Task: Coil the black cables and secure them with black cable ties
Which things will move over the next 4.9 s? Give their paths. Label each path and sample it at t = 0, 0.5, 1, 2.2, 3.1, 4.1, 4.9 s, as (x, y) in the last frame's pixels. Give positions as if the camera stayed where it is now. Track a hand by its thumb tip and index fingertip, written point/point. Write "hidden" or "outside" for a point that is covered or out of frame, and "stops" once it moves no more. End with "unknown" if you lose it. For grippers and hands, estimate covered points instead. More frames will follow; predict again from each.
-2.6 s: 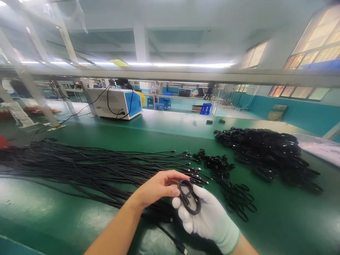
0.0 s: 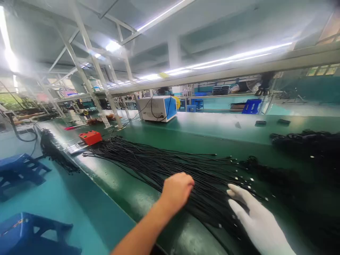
black cable: hidden (178, 176) (174, 156) (261, 215) (272, 224) (260, 217) (264, 217)
left hand: (194, 189)/(197, 189) (177, 173)/(180, 175) (180, 161)/(189, 157) (251, 200)/(257, 208) (259, 212)/(256, 214) (233, 224)/(230, 232) (210, 198)/(209, 204)

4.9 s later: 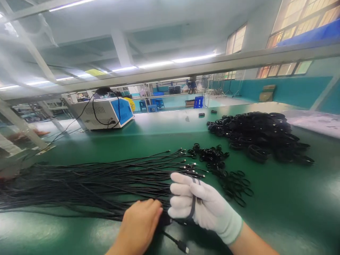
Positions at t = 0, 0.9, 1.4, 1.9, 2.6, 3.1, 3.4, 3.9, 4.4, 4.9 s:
black cable: (193, 205) (190, 208) (178, 242) (186, 205) (177, 233) (183, 235) (182, 229) (182, 221) (188, 230) (181, 245)
left hand: (157, 207)/(158, 212) (159, 204)/(163, 209) (168, 224)/(167, 223) (157, 208)/(162, 211) (174, 218)/(168, 213) (175, 219)/(172, 221) (173, 209)/(177, 208) (178, 219)/(176, 214) (179, 223)/(190, 213) (170, 224)/(184, 225)
right hand: (195, 187)/(182, 182) (187, 196)/(179, 191) (174, 243)/(168, 240) (182, 192)/(172, 184) (172, 218)/(163, 218) (179, 228)/(166, 244) (179, 223)/(166, 234) (180, 239)/outside outside (186, 224)/(174, 242)

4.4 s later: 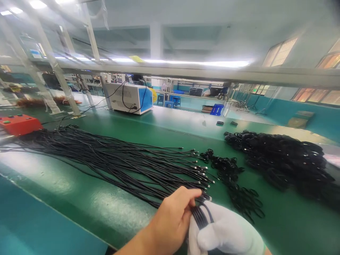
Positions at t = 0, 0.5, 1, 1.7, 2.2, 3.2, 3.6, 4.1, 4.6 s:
black cable: (201, 218) (197, 226) (189, 212) (191, 203) (188, 202) (219, 196) (217, 179) (215, 201) (209, 191)
black cable tie loop: hidden hidden hidden hidden hidden hidden (203, 176) (193, 206) (200, 189)
left hand: (192, 210)/(205, 205) (187, 206)/(200, 212) (184, 198)/(195, 207) (183, 193)/(186, 188) (186, 195)/(184, 192) (228, 180)/(229, 181) (206, 179)/(200, 180) (187, 196)/(183, 201) (194, 204)/(205, 181)
right hand: (202, 242)/(190, 250) (207, 210)/(188, 222) (187, 239)/(172, 195) (187, 203)/(178, 201) (179, 207)/(175, 208) (224, 216)/(195, 193) (208, 174)/(211, 168) (219, 234)/(201, 203) (201, 203)/(194, 180)

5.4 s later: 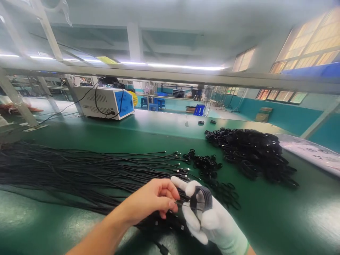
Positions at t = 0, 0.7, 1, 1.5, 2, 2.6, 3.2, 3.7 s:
black cable: (201, 203) (192, 204) (185, 202) (180, 195) (176, 196) (174, 196) (173, 195) (177, 196)
black cable tie loop: (183, 203) hidden hidden hidden hidden hidden hidden (176, 192)
left hand: (177, 209)/(179, 205) (181, 195)/(195, 185) (177, 191)/(190, 186) (180, 187)/(178, 179) (180, 197)/(174, 198) (167, 191)/(176, 185) (164, 185)/(175, 183) (167, 192)/(175, 177)
right hand: (207, 222)/(188, 194) (196, 210)/(172, 203) (189, 186)/(170, 209) (173, 200)/(175, 182) (173, 205)/(170, 192) (174, 207)/(168, 194) (172, 204)/(165, 189) (183, 193)/(166, 196)

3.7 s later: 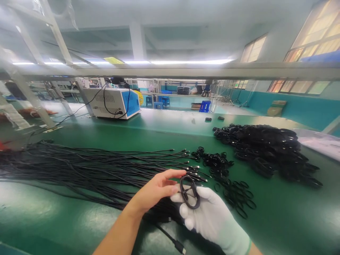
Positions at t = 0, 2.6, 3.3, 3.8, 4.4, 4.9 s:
black cable: hidden (173, 170) (199, 199) (204, 176) (207, 205) (208, 206)
left hand: (180, 189)/(187, 175) (161, 166)/(167, 163) (201, 193)/(204, 201) (170, 184)/(170, 186) (196, 197)/(195, 200) (178, 173)/(180, 179)

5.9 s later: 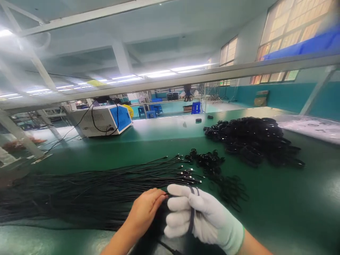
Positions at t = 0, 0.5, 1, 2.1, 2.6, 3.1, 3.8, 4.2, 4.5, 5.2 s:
black cable: (192, 212) (181, 237) (191, 201) (185, 209) (174, 237) (175, 237) (184, 229) (180, 221) (181, 229) (185, 240)
left hand: (166, 199)/(170, 207) (176, 226)/(171, 224) (160, 212)/(165, 215) (163, 228)/(168, 231) (174, 229)/(162, 228) (162, 203)/(168, 205) (179, 218)/(176, 218) (170, 214)/(177, 214) (176, 231)/(176, 225) (175, 232)/(186, 223)
right hand: (196, 201)/(179, 197) (178, 231)/(170, 233) (187, 186)/(177, 179) (184, 188)/(176, 182) (168, 225)/(161, 224) (170, 236)/(167, 232) (184, 231)/(171, 242) (179, 234)/(169, 249) outside outside

